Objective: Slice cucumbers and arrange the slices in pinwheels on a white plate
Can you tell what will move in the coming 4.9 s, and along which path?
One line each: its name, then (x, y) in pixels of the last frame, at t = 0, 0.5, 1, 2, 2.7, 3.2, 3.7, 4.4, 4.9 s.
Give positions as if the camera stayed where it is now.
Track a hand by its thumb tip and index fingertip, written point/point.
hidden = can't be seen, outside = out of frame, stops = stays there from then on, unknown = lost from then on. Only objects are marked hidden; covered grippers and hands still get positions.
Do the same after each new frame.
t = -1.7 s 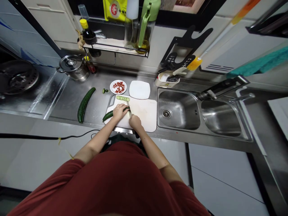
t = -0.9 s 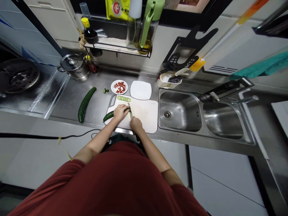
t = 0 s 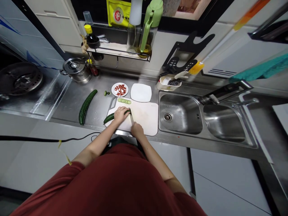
kitchen knife with black handle: (132, 119) (131, 115) (132, 119) (132, 118) (133, 122) (138, 119) (140, 119) stops
cucumber slice: hidden hidden hidden hidden (131, 113) (133, 111) (134, 112) (131, 106) (131, 102)
left hand: (129, 112)/(130, 110) (129, 112)/(130, 110) (129, 112)/(130, 110) (129, 112)/(130, 111) (129, 112)/(129, 111) (128, 110)/(128, 109) (133, 112)/(133, 108) (129, 105)/(130, 104) (128, 102)/(130, 100)
right hand: (134, 126)/(133, 126) (132, 121)/(132, 120) (134, 127)/(134, 126) (134, 125)/(133, 125) (137, 131)/(136, 131) (144, 126)/(143, 123) (145, 126)/(146, 118) (147, 128)/(149, 120) (148, 129)/(149, 122)

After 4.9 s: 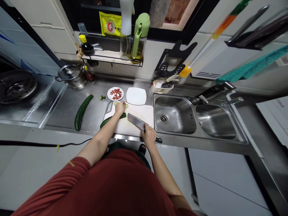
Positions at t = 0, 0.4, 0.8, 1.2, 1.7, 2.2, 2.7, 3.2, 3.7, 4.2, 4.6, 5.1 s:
kitchen knife with black handle: (137, 122) (137, 122) (138, 120) (140, 119) stops
partly cut cucumber: (112, 119) (112, 119) (112, 119) (113, 119) (112, 119) (102, 110) (98, 112) stops
left hand: (124, 106)/(126, 104) (124, 106)/(126, 105) (125, 106)/(125, 104) (118, 123)/(116, 114) (114, 121)/(115, 116) (106, 110)/(101, 107) (102, 112)/(97, 110) (102, 112)/(97, 110) (115, 110)/(114, 104) (126, 107)/(126, 105) stops

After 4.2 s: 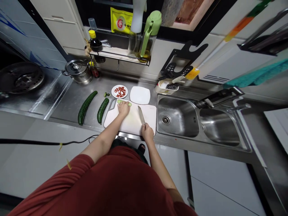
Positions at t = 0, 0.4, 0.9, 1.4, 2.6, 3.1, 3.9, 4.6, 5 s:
kitchen knife with black handle: (142, 116) (142, 117) (142, 117) (141, 116) (131, 123) (132, 123) (130, 119) stops
cucumber slice: (130, 104) (130, 104) (129, 108) (124, 114) stops
left hand: (129, 106)/(129, 103) (129, 105)/(129, 103) (127, 106)/(129, 105) (124, 113)/(125, 113) (122, 112)/(122, 110) stops
right hand: (144, 126)/(144, 125) (144, 126)/(144, 125) (144, 126)/(144, 125) (144, 126)/(144, 125) (137, 130)/(137, 130) (138, 130)/(137, 130) (137, 127)/(135, 126) stops

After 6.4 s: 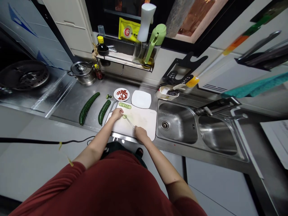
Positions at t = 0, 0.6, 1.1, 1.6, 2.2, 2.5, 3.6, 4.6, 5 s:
kitchen knife with black handle: (130, 122) (132, 125) (138, 125) (140, 124) (140, 123) (140, 124) (140, 123) (133, 124) (133, 123)
cucumber slice: (124, 116) (124, 116) (125, 116) (119, 109) hidden hidden (119, 108) stops
cucumber slice: (130, 107) (130, 107) (130, 107) (130, 107) (130, 107) (130, 107) (129, 112) (127, 115) (127, 115)
left hand: (123, 115)/(123, 113) (126, 116)/(124, 114) (125, 118)/(124, 115) (118, 109)/(118, 107) (119, 108)/(119, 106) (126, 108)/(127, 106) (127, 112)/(128, 110) (125, 113)/(125, 112) (125, 113)/(125, 112)
right hand: (137, 131)/(135, 130) (138, 134)/(137, 133) (142, 133)/(142, 133) (144, 131)/(144, 132) (144, 132)/(144, 132) (144, 132)/(144, 133) (143, 132)/(144, 132) (137, 132)/(137, 132) (138, 132)/(137, 131)

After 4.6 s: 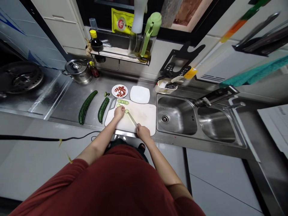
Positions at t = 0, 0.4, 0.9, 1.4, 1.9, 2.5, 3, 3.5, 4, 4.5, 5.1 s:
kitchen knife with black handle: (133, 119) (133, 119) (132, 118) (132, 117) (132, 117) (131, 117) (132, 117) (134, 120) (140, 118) stops
cucumber slice: (126, 111) (126, 111) (127, 111) (127, 112) (127, 111) (127, 111) (127, 111) (127, 111) (127, 111) (119, 107) (119, 106)
left hand: (124, 110)/(124, 109) (124, 110)/(125, 109) (124, 110)/(124, 109) (124, 110)/(124, 109) (124, 110)/(124, 109) (124, 110)/(124, 109) (124, 110)/(124, 109) (126, 111)/(126, 109) (126, 111)/(125, 110) (117, 107)/(117, 106) (116, 107)/(117, 106)
right hand: (138, 128)/(138, 127) (139, 127)/(138, 126) (138, 125)/(137, 124) (138, 125)/(136, 124) (138, 125)/(136, 124) (138, 124)/(136, 123) (138, 124)/(136, 124) (140, 127)/(140, 127) (143, 126)/(143, 126) stops

